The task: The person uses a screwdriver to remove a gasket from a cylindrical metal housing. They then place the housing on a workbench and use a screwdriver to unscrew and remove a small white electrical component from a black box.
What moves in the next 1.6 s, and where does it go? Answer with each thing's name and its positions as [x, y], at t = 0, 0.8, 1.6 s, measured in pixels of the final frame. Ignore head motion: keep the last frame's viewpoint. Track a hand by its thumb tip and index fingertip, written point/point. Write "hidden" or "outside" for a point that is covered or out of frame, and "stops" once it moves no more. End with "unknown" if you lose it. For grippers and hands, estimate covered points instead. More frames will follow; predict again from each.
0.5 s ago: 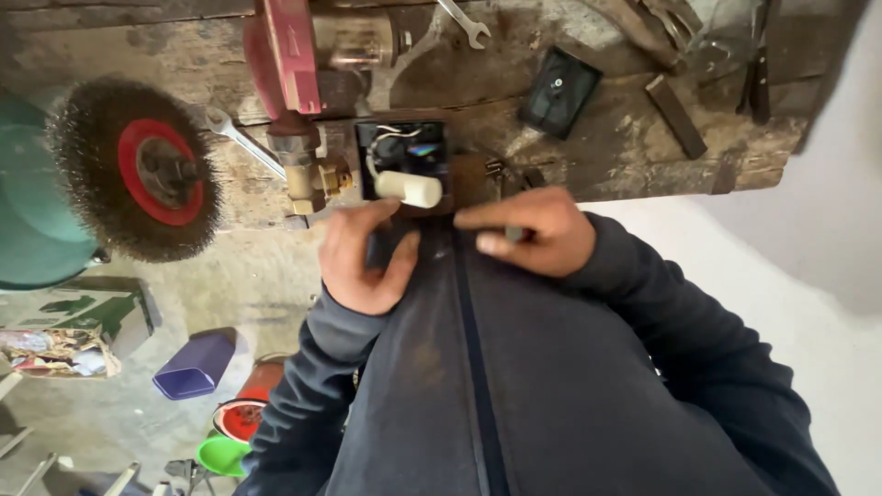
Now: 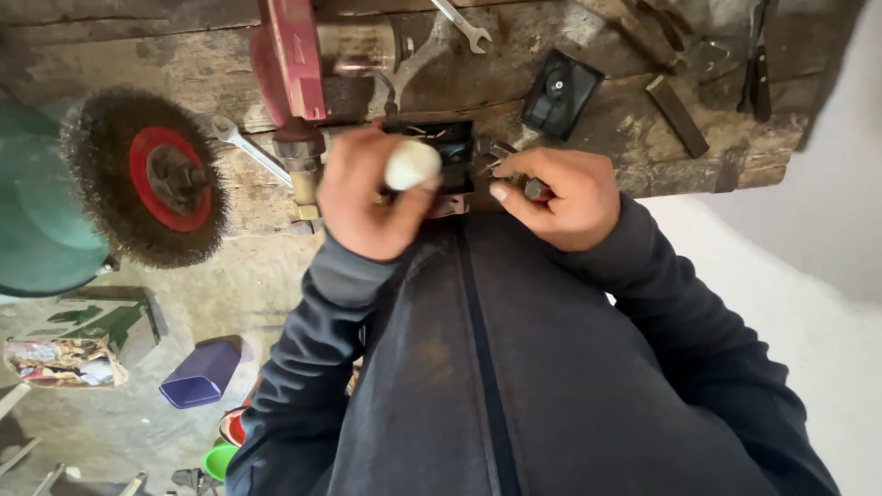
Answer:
red-handled screwdriver: [532, 189] [622, 187] [601, 169]
white cylindrical capacitor: [411, 165] [376, 125] [375, 99]
black electrical box with wires: [433, 153] [449, 158] [461, 156]
left hand: [430, 179]/[411, 145] [440, 186]/[438, 166] [470, 168]/[498, 141]
right hand: [499, 188]/[505, 170] [782, 230]/[671, 191] [691, 192]/[612, 143]

